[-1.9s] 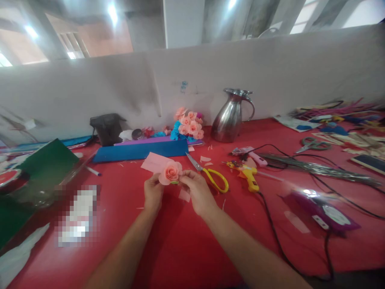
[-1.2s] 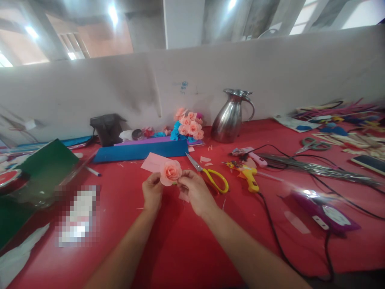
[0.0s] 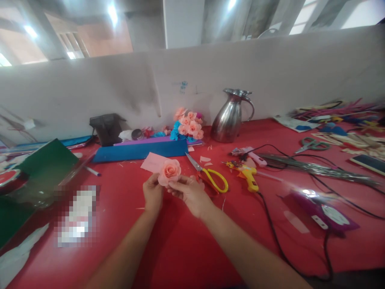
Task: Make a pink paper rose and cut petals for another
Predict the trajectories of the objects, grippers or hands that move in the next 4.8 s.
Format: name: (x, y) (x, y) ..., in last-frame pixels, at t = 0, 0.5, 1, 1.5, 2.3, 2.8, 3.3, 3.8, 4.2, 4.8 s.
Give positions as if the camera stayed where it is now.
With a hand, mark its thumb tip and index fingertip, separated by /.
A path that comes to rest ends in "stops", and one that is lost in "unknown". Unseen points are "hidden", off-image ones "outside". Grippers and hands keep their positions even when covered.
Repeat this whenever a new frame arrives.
pink paper rose: (170, 172) (170, 173) (171, 174) (170, 173) (174, 180) (183, 191) (185, 193) (184, 193) (183, 192) (180, 189)
left hand: (166, 182)/(165, 181) (167, 183)/(167, 180) (167, 182)/(168, 180) (167, 183)/(167, 184) (173, 181)/(174, 178) (177, 186)/(183, 189) (180, 187)/(185, 190) (183, 189)/(186, 192) (182, 189)/(183, 192) (178, 188)/(178, 192)
right hand: (169, 183)/(170, 182) (168, 184)/(168, 183) (169, 182)/(169, 186) (165, 191)/(165, 188) (189, 168)/(189, 168) (184, 176)/(184, 178) (185, 177)/(185, 181) (184, 179)/(185, 183) (188, 165)/(187, 174) (183, 171)/(185, 179)

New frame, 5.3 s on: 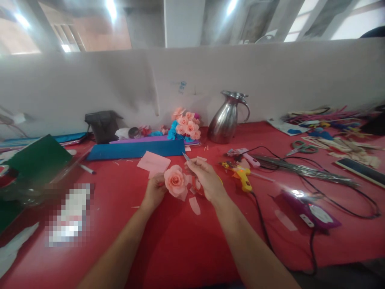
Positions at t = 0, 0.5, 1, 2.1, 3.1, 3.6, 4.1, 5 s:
right hand: (188, 162)/(187, 167) (180, 171)/(181, 176) (182, 169)/(182, 171) (176, 175)/(177, 176) (179, 169)/(181, 176) (180, 167)/(181, 176) (179, 171)/(180, 177) (186, 163)/(185, 170)

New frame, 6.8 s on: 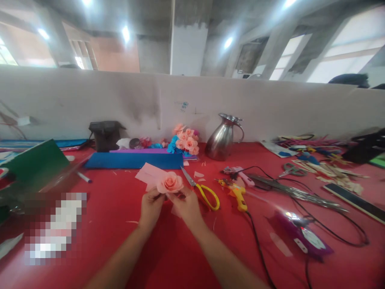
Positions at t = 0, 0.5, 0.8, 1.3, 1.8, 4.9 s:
pink paper rose: (170, 184) (176, 182) (174, 186) (171, 192) hidden (184, 140)

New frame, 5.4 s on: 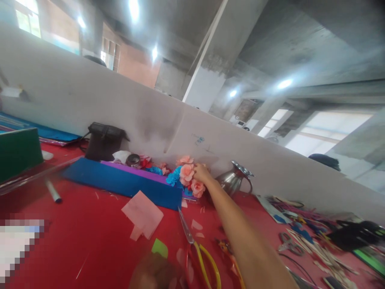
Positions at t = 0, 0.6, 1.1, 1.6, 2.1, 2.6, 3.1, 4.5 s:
yellow-handled scissors: (198, 250) (198, 250) (198, 250) (198, 250) (198, 250) (198, 250) (198, 250) (184, 225)
right hand: (192, 173)/(192, 172) (198, 167)/(192, 167) (194, 174)/(185, 171) (201, 176)/(191, 168) (180, 237)/(172, 232) outside outside (199, 262)/(201, 246)

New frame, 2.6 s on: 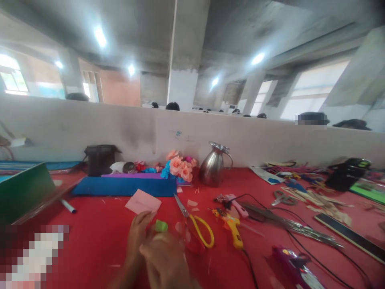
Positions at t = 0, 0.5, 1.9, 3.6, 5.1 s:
yellow-handled scissors: (194, 221) (194, 221) (193, 214) (211, 206) (201, 219)
pink paper scrap: (192, 203) (192, 203) (192, 203) (194, 206) outside
left hand: (152, 224)/(157, 214) (150, 220)/(153, 218) (166, 237)/(171, 237) (200, 205)/(197, 201) outside
right hand: (149, 255)/(136, 250) outside (190, 224)/(192, 214) (210, 208)/(214, 205) (179, 222)/(174, 222)

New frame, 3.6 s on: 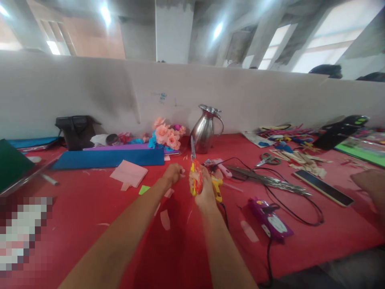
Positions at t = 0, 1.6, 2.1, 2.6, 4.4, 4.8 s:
yellow-handled scissors: (194, 169) (186, 181) stops
small green paper piece: (144, 190) (144, 190) (144, 190) (143, 190) (159, 173) (157, 172)
pink paper scrap: (182, 171) (31, 283) hidden hidden hidden hidden
left hand: (187, 169)/(186, 166) (50, 275)/(62, 270) outside (65, 241)/(68, 242) unknown
right hand: (192, 172)/(198, 169) (164, 185)/(160, 185) (166, 185)/(162, 186) (149, 191)/(149, 190) (164, 172)/(163, 173) (163, 174)/(161, 174)

